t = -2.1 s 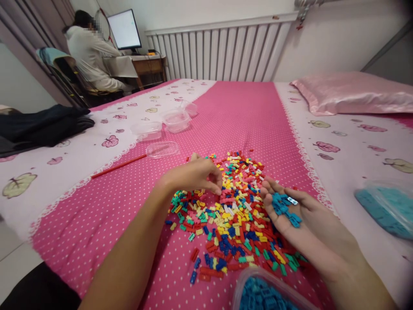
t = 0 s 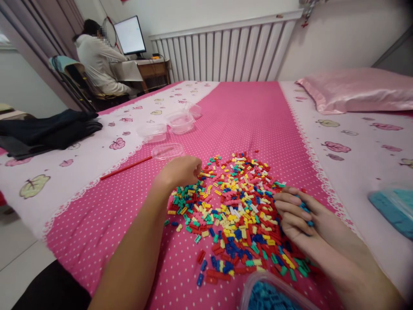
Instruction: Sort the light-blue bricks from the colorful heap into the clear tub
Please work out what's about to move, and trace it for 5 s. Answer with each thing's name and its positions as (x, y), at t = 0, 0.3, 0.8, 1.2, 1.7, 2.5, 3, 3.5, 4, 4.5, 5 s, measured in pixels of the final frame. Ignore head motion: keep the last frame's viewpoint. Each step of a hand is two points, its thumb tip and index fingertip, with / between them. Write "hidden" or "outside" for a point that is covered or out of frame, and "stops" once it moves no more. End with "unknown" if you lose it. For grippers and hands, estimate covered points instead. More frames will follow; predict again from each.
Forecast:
handful of light-blue bricks: (307, 214) (286, 211) (293, 217) (295, 218) (296, 216) (297, 215) (296, 215) (289, 216) (303, 213) (321, 206) (321, 206)
left hand: (192, 178)/(198, 177) (269, 192)/(271, 190) (197, 168)/(191, 168) (190, 175)/(188, 171) (183, 172)/(184, 170) (184, 167)/(190, 164) (184, 165)/(188, 166) (291, 210)/(290, 206) (297, 208)/(293, 181) (260, 185)/(265, 177) (253, 187)/(260, 182)
right hand: (287, 196)/(302, 195) (280, 199)/(277, 188) (278, 198)/(282, 190) (280, 197)/(284, 189) (282, 195)/(286, 188) (282, 195)/(285, 188) (282, 195)/(286, 189) (279, 195)/(279, 186) (288, 197)/(298, 195) (308, 190)/(323, 190) (306, 188)/(320, 188)

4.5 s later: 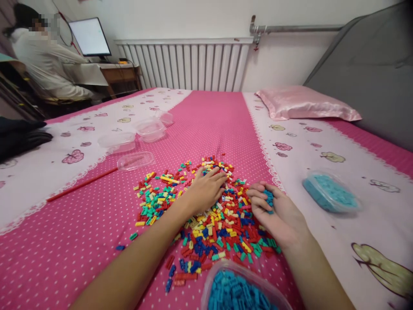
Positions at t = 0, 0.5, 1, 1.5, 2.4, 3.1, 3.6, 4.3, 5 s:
handful of light-blue bricks: (268, 199) (268, 199) (265, 198) (263, 199) (256, 201) (277, 202) (288, 199) (291, 202) outside
left hand: (225, 188)/(230, 180) (220, 190)/(227, 184) (219, 191)/(225, 186) (218, 183)/(223, 183) (232, 184)/(233, 176) (236, 196)/(241, 182) (219, 188)/(209, 180) (245, 226)/(248, 196) (185, 192)/(186, 187)
right hand: (259, 186)/(268, 185) (258, 186)/(266, 184) (256, 185)/(263, 184) (254, 186)/(258, 184) (250, 186)/(251, 180) (265, 183)/(276, 183) (276, 183)/(288, 180) (277, 183)/(290, 180) (333, 255)/(347, 260)

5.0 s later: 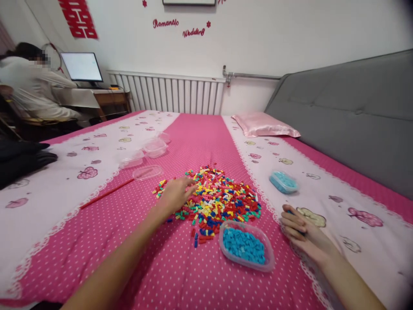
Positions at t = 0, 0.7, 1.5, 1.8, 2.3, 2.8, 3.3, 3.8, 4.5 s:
handful of light-blue bricks: (302, 232) (295, 241) (305, 246) (303, 247) (297, 246) (301, 236) hidden hidden hidden
left hand: (197, 187)/(196, 186) (178, 204)/(183, 200) (204, 234)/(209, 214) (207, 239)/(216, 219) (206, 236)/(215, 219) (206, 235)/(215, 222) stops
right hand: (284, 208)/(290, 208) (283, 217)/(287, 222) (291, 223)/(301, 231) (293, 220)/(299, 227) (287, 229)/(292, 223) (285, 207)/(290, 219) (232, 224)/(236, 231) (230, 234)/(230, 238) (230, 225)/(224, 230)

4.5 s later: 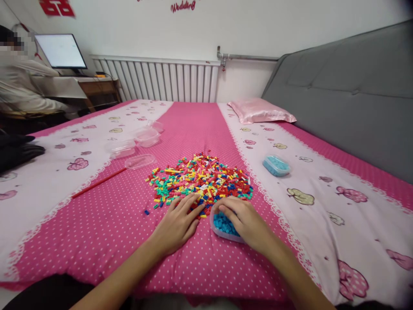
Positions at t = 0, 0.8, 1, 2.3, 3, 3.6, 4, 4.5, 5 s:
left hand: (196, 219)/(206, 207) (200, 166)/(201, 167) (200, 166)/(201, 165) (216, 167)/(211, 163) (213, 168)/(210, 160) (207, 165)/(205, 164) (208, 167)/(207, 164) stops
right hand: (219, 206)/(212, 212) (208, 170)/(205, 169) (205, 174)/(204, 174) (221, 165)/(220, 163) (221, 164)/(222, 165) (221, 167)/(223, 166) (220, 169)/(221, 167) stops

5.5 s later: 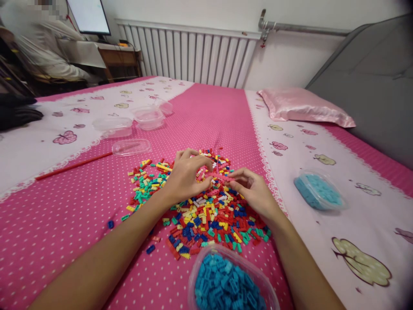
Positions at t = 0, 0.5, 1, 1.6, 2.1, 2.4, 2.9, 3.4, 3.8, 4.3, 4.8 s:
long strip of pink bricks: (221, 177) (222, 179) (220, 181) (218, 183) (219, 175) (231, 170) (222, 176) (218, 184) (213, 208) (230, 184) (225, 185)
left hand: (210, 176)/(211, 171) (211, 179)/(212, 174) (214, 180)/(211, 177) (218, 184)/(213, 179) (209, 168)/(206, 166) (197, 176)/(195, 176) (208, 188)/(207, 187) (217, 187)/(219, 183) (223, 185)/(221, 181) (219, 184)/(223, 181) (217, 185)/(218, 184)
right hand: (227, 182)/(229, 178) (226, 183)/(227, 180) (223, 185)/(225, 181) (220, 187)/(222, 184) (225, 183)/(229, 181) (234, 176)/(241, 174) (232, 175)/(230, 172) (219, 185)/(220, 176) (212, 193)/(222, 170) (229, 186)/(227, 172) (229, 188)/(226, 175)

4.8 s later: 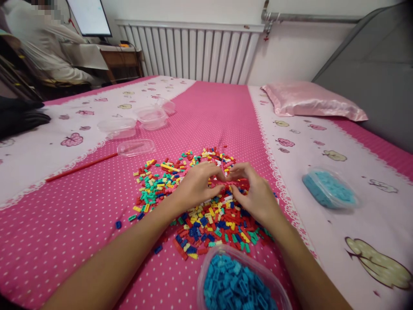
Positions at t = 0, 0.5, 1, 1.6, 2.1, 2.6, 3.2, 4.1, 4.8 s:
long strip of pink bricks: (231, 183) (231, 186) (229, 186) (229, 186) (230, 186) (232, 186) (235, 185) (238, 177) (231, 181)
right hand: (235, 186)/(232, 174) (227, 186)/(233, 178) (231, 186)/(232, 179) (227, 186)/(236, 179) (224, 188)/(231, 180) (229, 185)/(236, 182) (231, 189)/(234, 178) (241, 179)/(237, 171) (229, 179)/(226, 178)

